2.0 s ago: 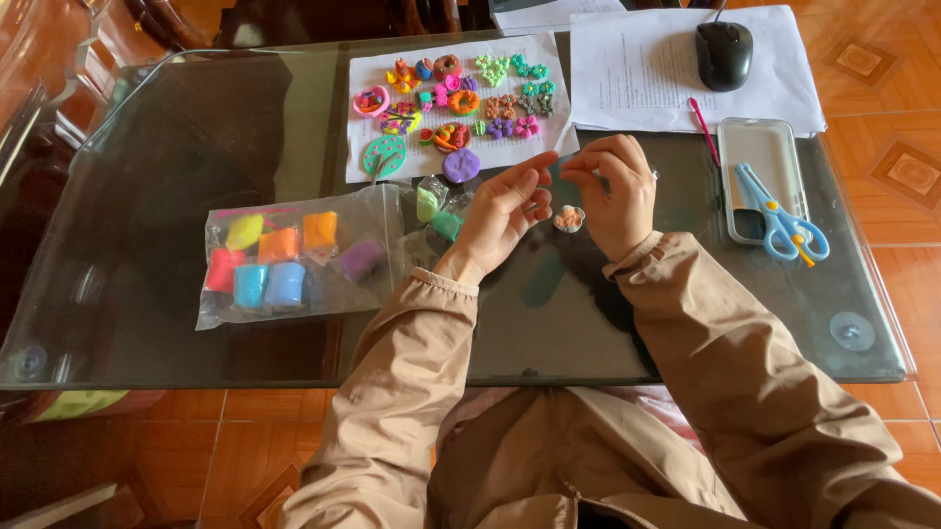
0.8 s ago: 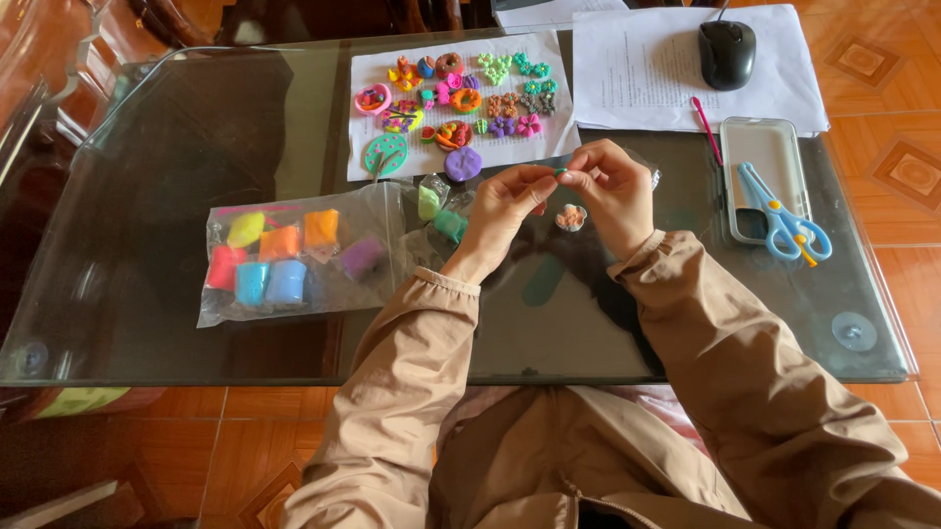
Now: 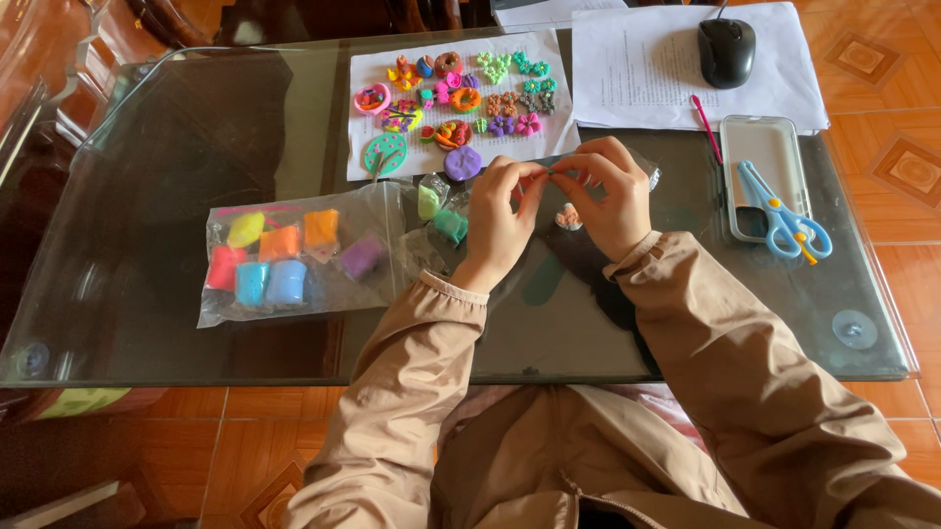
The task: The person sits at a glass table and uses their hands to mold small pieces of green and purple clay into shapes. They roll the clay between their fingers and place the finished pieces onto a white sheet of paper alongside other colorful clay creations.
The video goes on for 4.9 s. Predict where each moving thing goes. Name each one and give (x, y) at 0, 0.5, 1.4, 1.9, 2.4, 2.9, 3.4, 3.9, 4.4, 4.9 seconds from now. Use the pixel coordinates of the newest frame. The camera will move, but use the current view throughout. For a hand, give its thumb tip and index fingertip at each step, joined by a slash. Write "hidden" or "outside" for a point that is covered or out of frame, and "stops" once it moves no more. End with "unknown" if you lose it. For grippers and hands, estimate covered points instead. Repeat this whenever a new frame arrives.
small teal clay piece: (550, 172) (560, 174) (549, 171) (547, 173) (551, 168) (552, 175) (553, 173) (555, 173) (554, 208) (553, 240)
left hand: (547, 176)/(544, 172) (556, 178)/(553, 171) (544, 175)/(543, 170) (545, 171)/(544, 168) (546, 177)/(544, 171) (550, 175)/(550, 176) (546, 170)/(547, 171) (547, 173)/(545, 174) (545, 174)/(546, 173) (552, 232)/(551, 223)
right hand: (554, 172)/(559, 166) (559, 170)/(564, 176) (547, 177)/(555, 179) (549, 176)/(553, 177) (555, 175)/(559, 179) (558, 167)/(555, 173) (566, 162)/(562, 167) (565, 170)/(561, 175) (567, 162)/(560, 178) (596, 143)/(586, 150)

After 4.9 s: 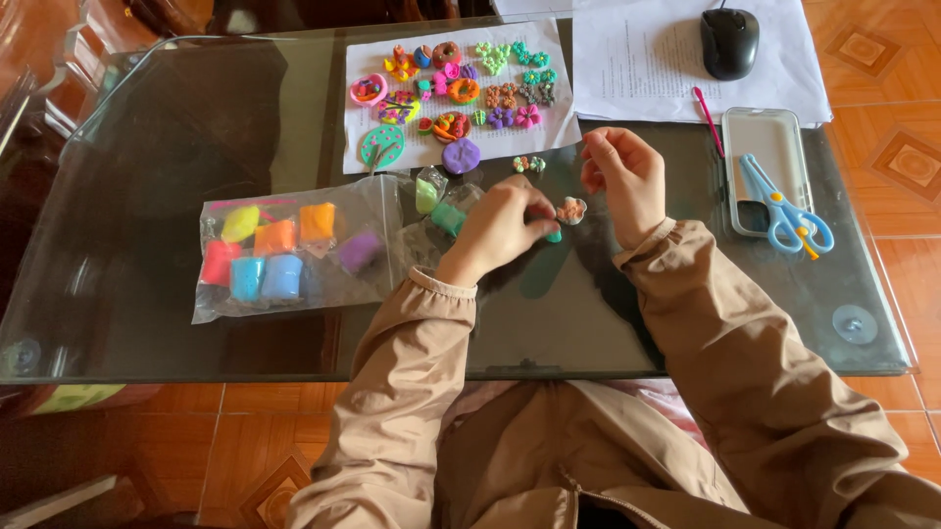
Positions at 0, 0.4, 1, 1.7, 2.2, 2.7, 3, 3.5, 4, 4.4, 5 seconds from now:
small teal clay piece: (553, 235) (557, 238) (553, 206) (549, 168) (547, 167) (548, 169) (547, 164) (549, 165) (549, 158) stops
left hand: (551, 227)/(551, 218) (557, 240)/(548, 230) (556, 185)/(553, 183) (552, 177)/(546, 171) (542, 169)/(542, 168) stops
right hand: (597, 136)/(586, 144) (590, 139)/(582, 146) (584, 142)/(570, 151) (553, 172)/(554, 168) (557, 168)/(556, 169) (559, 167)/(552, 174) (555, 168)/(557, 161) (554, 165)/(553, 167) stops

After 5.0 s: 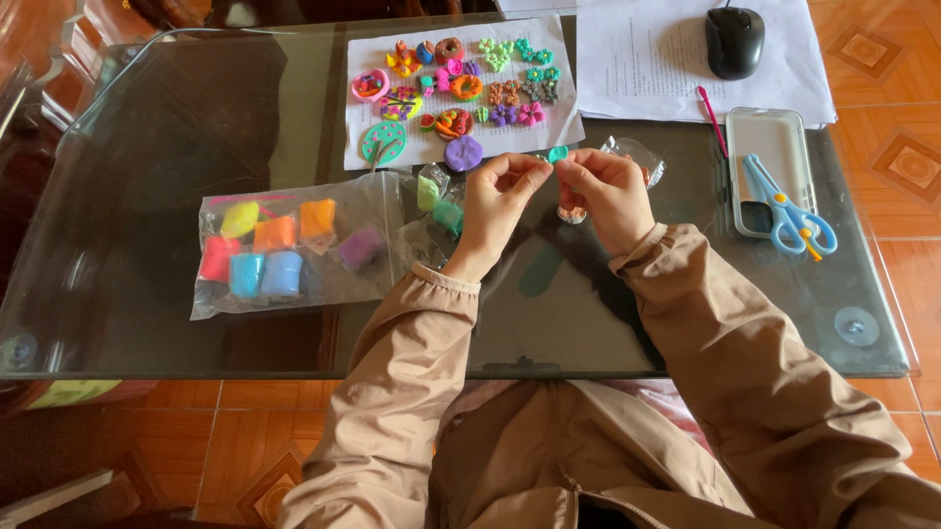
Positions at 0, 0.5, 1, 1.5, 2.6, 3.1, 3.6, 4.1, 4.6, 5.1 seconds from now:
small teal clay piece: (557, 154) (556, 158) (551, 157) (555, 162) (584, 175) (577, 173) stops
round peach clay piece: (572, 212) (572, 212) (572, 212) (572, 212) (577, 209) (569, 173) (568, 167) stops
left hand: (549, 168)/(544, 167) (549, 164)/(546, 161) (545, 157)/(543, 156) (547, 161)/(546, 163) (570, 208)/(565, 197) (564, 172)/(560, 169) (557, 166)/(556, 157) stops
right hand: (558, 162)/(556, 168) (550, 171)/(552, 177) (558, 163)/(557, 162) (559, 166)/(558, 168) (597, 169)/(597, 168) (589, 166)/(595, 166) (585, 164)/(587, 169) (586, 165)/(588, 169) stops

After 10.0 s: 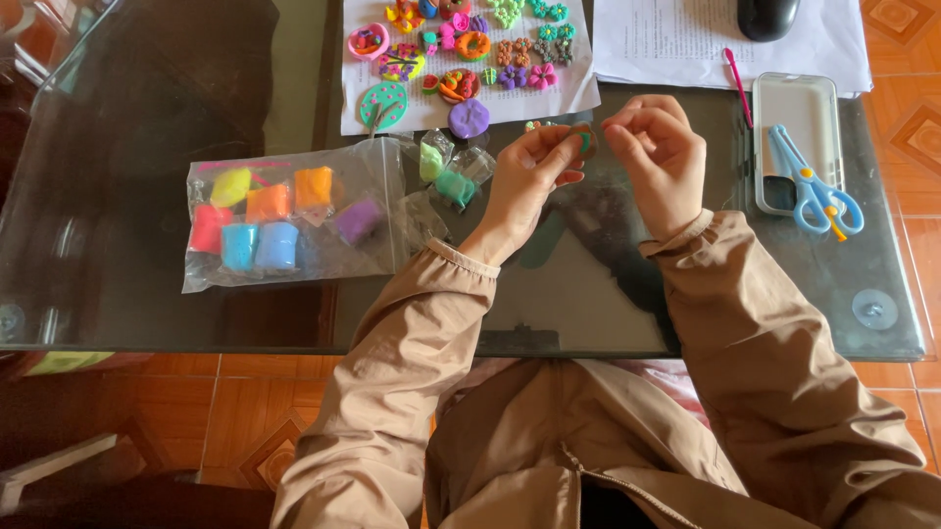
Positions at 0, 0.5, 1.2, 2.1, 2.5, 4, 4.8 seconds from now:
right hand: (613, 128)/(611, 132) (597, 137)/(596, 139) (601, 135)/(591, 139) (599, 136)/(592, 142) (589, 145)/(586, 150) (594, 135)/(585, 134) (582, 142)/(585, 144)

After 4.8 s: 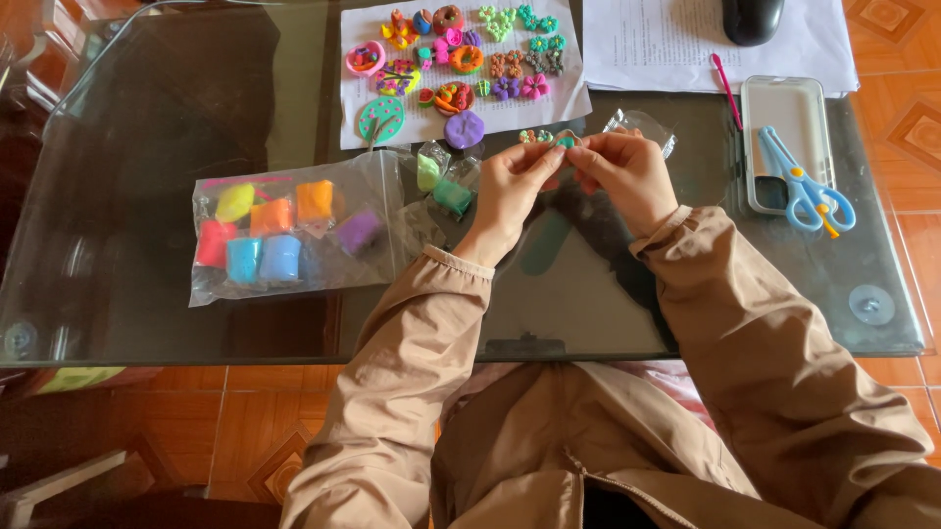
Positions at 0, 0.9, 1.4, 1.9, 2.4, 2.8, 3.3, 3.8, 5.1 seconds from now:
small teal clay piece: (566, 143) (571, 141) (567, 142) (564, 144) (563, 142) (573, 161) (573, 161) (573, 161) hidden
round peach clay piece: (566, 138) (570, 137) (567, 139) (564, 141) (565, 142) (579, 163) stops
light green clay packet: (428, 170) (428, 170) (428, 170) (428, 170) (428, 170) (428, 170) (428, 170) (428, 170) (470, 141)
teal clay packet: (451, 197) (451, 197) (451, 197) (451, 197) (451, 197) (451, 197) (451, 197) (442, 200) (461, 230)
left hand: (566, 147)/(559, 145) (568, 138)/(564, 137) (575, 142)/(569, 140) (567, 140)/(563, 137) (549, 139)/(551, 128) (482, 118)/(492, 102) (340, 107)/(344, 85) (432, 136)/(393, 145) (489, 155)/(479, 98)
right hand: (572, 148)/(575, 150) (581, 139)/(573, 145) (573, 154)/(573, 156) (574, 154)/(573, 153) (581, 146)/(577, 149) (619, 127)/(627, 106) (489, 152)/(483, 152) (454, 177)/(448, 172) (485, 148)/(490, 143)

